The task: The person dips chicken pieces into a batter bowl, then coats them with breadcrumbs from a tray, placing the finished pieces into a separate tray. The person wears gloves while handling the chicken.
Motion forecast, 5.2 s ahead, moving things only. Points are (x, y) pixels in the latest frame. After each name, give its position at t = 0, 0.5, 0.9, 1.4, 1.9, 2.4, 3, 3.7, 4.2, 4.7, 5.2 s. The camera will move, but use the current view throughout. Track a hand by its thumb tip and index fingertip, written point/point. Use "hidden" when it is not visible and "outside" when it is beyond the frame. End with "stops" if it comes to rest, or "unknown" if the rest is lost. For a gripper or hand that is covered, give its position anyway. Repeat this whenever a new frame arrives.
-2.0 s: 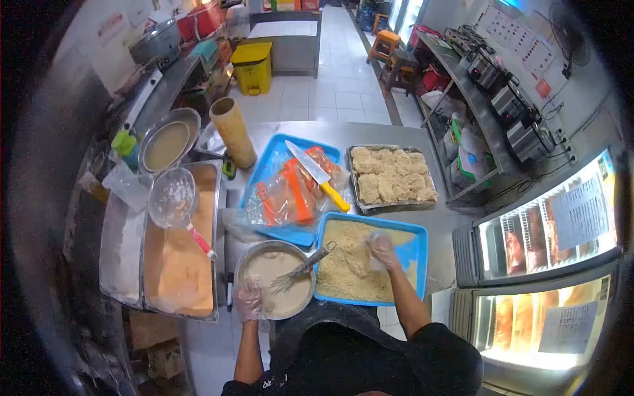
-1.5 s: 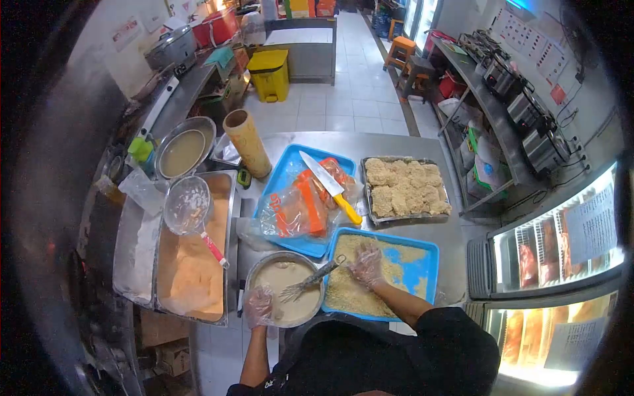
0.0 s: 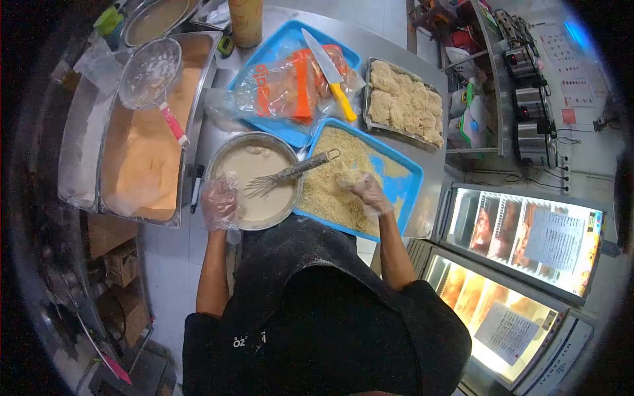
metal whisk: (291, 173) (291, 173) (291, 173) (291, 173) (291, 173) (291, 173) (281, 172) (288, 179) (299, 181) (312, 170) (335, 160)
chicken piece: (349, 182) (363, 184) (376, 185) (431, 123) (427, 127) stops
chicken piece: hidden hidden hidden hidden hidden hidden (232, 212) (235, 210) (241, 212) (238, 199) (242, 182)
left hand: (231, 187)/(226, 183) (228, 188)/(223, 183) (229, 188)/(227, 185) (227, 190)/(223, 189) (230, 193)/(227, 187) (228, 190)/(223, 181) (213, 181)/(220, 180) (232, 219)/(228, 210) (240, 213)/(233, 203) (235, 191)/(226, 187) (232, 183)/(231, 175)
right hand: (346, 186)/(346, 175) (374, 181)/(375, 171) (380, 179)/(379, 173) (437, 117)/(436, 114) (434, 126)/(434, 127) (362, 148)/(350, 147) (297, 159)/(291, 158) (316, 159)/(307, 163) (326, 159)/(312, 163) (359, 155)/(344, 160) (382, 160)/(369, 153)

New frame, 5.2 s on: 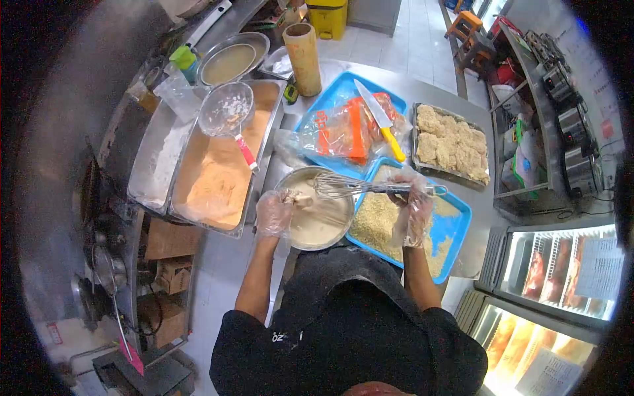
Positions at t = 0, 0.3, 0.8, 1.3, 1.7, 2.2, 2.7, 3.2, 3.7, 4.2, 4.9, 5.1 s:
metal whisk: (377, 187) (365, 195) (357, 200) (362, 199) (358, 203) (376, 194) (365, 199) (362, 200) (367, 199) (366, 201) (359, 209) (360, 208)
chicken piece: (298, 199) (297, 199) (307, 201) (310, 199) (300, 208) (297, 202) (293, 207) (293, 211) (295, 211) (299, 208) (302, 214) (302, 213)
left hand: (291, 200)/(291, 195) (289, 200)/(289, 197) (300, 203)/(294, 195) (305, 207)/(300, 200) (300, 210)/(291, 205) (291, 212)/(286, 204) (294, 216)/(294, 205) (298, 220)/(296, 208) (291, 223)/(289, 209) (293, 218)/(294, 205) (300, 215)/(298, 204) (297, 211)/(287, 203)
right hand: (418, 186)/(407, 181) (401, 194)/(394, 186) (387, 193)/(377, 191) (392, 193)/(384, 190) (388, 194)/(379, 192) (413, 192)/(404, 188) (404, 189)/(394, 186) (390, 193)/(386, 190) (396, 198)/(393, 192) (391, 199)/(385, 194) (393, 201)/(383, 200) (394, 201)/(385, 199)

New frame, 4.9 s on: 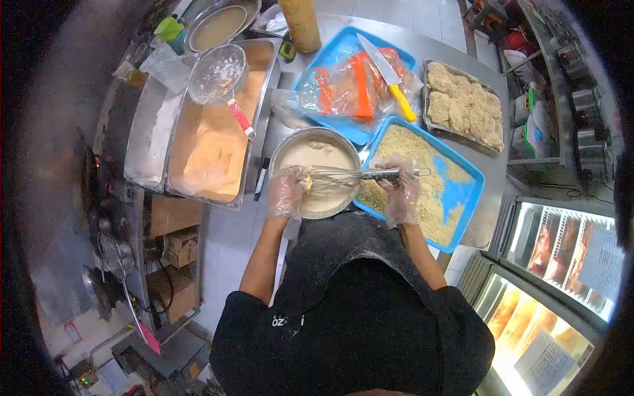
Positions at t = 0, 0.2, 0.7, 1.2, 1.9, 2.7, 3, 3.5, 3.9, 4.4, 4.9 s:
metal whisk: (367, 174) (368, 174) (376, 173) (378, 170) (394, 165) (378, 172) (371, 173) (375, 167) stops
chicken piece: (304, 181) (304, 180) (306, 185) (310, 190) (298, 178) (303, 171) (300, 169) (307, 168) (307, 167) (302, 167) (307, 169)
left hand: (303, 182)/(300, 170) (299, 178)/(288, 169) (306, 186)/(306, 174) (302, 189)/(308, 179) (293, 172)/(290, 169) (299, 169)/(294, 167) (291, 165)/(289, 161) (300, 180)/(303, 164) (308, 175)/(300, 168) (301, 170)/(294, 167) (311, 173)/(307, 173)
right hand: (405, 167)/(394, 165) (406, 167)/(396, 165) (420, 163)/(405, 161) (418, 156)/(406, 156) (438, 162)/(424, 157) (410, 164)/(406, 158) (390, 166)/(389, 162) (406, 158)/(399, 156) (415, 159)/(405, 156) (418, 161)/(408, 156) (406, 164)/(405, 157)

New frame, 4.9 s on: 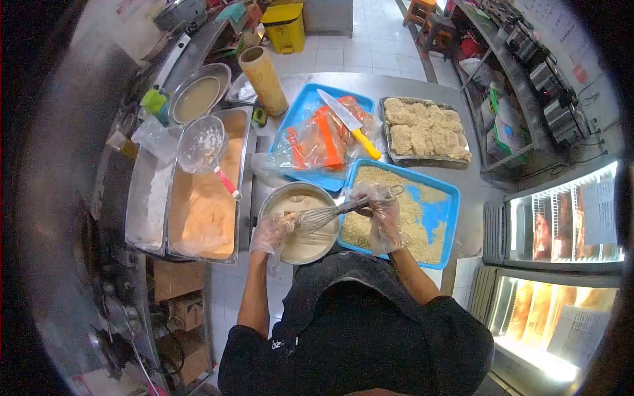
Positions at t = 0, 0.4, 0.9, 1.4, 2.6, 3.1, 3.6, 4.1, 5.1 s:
metal whisk: (347, 207) (345, 207) (353, 198) (332, 208) (334, 214) (347, 215) (332, 211) (329, 204) (326, 207)
chicken piece: (288, 220) (293, 220) (288, 226) (285, 244) (284, 229) (280, 218) (289, 218) (285, 225) (276, 231)
left hand: (292, 223)/(289, 223) (291, 227)/(285, 219) (278, 231)/(278, 227) (275, 245)/(274, 240) (281, 228)/(277, 220) (270, 218)/(266, 215) (279, 226)/(275, 217) (274, 227)/(270, 218) (271, 230)/(267, 223)
right hand: (369, 196)/(368, 191) (367, 196)/(363, 191) (370, 191)/(371, 183) (347, 203)/(349, 190) (344, 215)/(348, 195) (371, 202)/(368, 198) (355, 192)/(351, 189) (343, 192)/(344, 194) (462, 217)/(459, 215)

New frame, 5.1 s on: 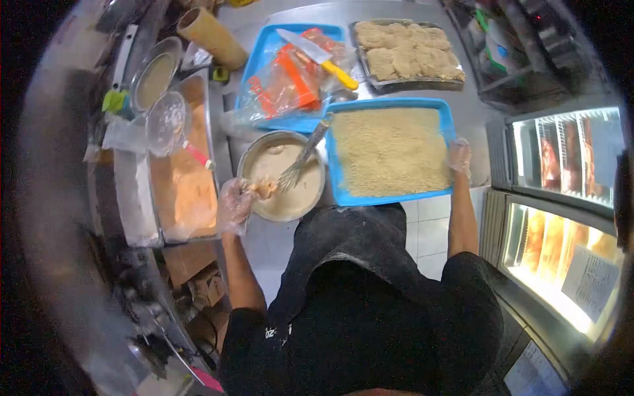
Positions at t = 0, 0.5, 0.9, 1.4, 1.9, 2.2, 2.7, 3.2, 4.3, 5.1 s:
chicken piece: (263, 188) (302, 177) (370, 155) (370, 155) (370, 155) (368, 154) (364, 150) hidden (349, 163) (349, 163)
left hand: (251, 193)/(246, 187) (295, 183)/(288, 171) (292, 185)/(292, 175) (269, 194)/(259, 186) (271, 200)/(260, 190) (272, 198)/(262, 188) (272, 198)/(261, 188) (271, 197)/(260, 184) (272, 195)/(261, 186) (277, 192)/(269, 185)
right hand: (464, 143)/(460, 140) (461, 143)/(460, 143) (437, 151)/(438, 148) (415, 130)/(415, 122) (388, 146)/(385, 136) (359, 124)/(370, 103) (348, 141)/(354, 120) (367, 160)/(368, 139) (343, 127)/(347, 110) (365, 142)/(374, 136)

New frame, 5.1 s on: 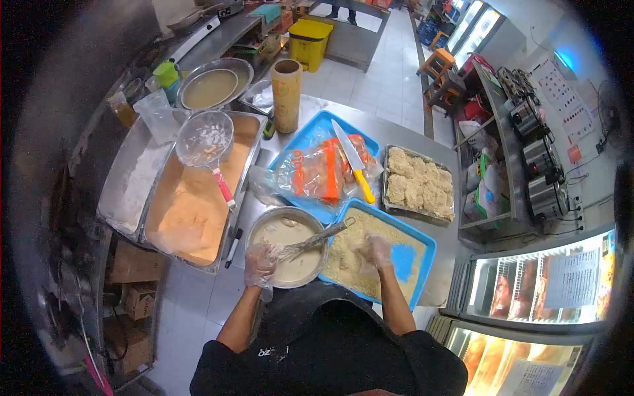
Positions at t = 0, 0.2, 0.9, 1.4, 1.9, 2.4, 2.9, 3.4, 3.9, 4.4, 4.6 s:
chicken piece: (350, 260) (350, 261) (368, 241) (359, 261) hidden hidden hidden hidden hidden hidden hidden
right hand: (362, 248)/(370, 245) (357, 245)/(365, 245) (371, 248)/(379, 237) (365, 256)/(370, 255) (342, 228)/(346, 223) (333, 242)/(343, 228) (373, 238)/(376, 233) (358, 223)/(363, 216) (351, 226)/(359, 216) stops

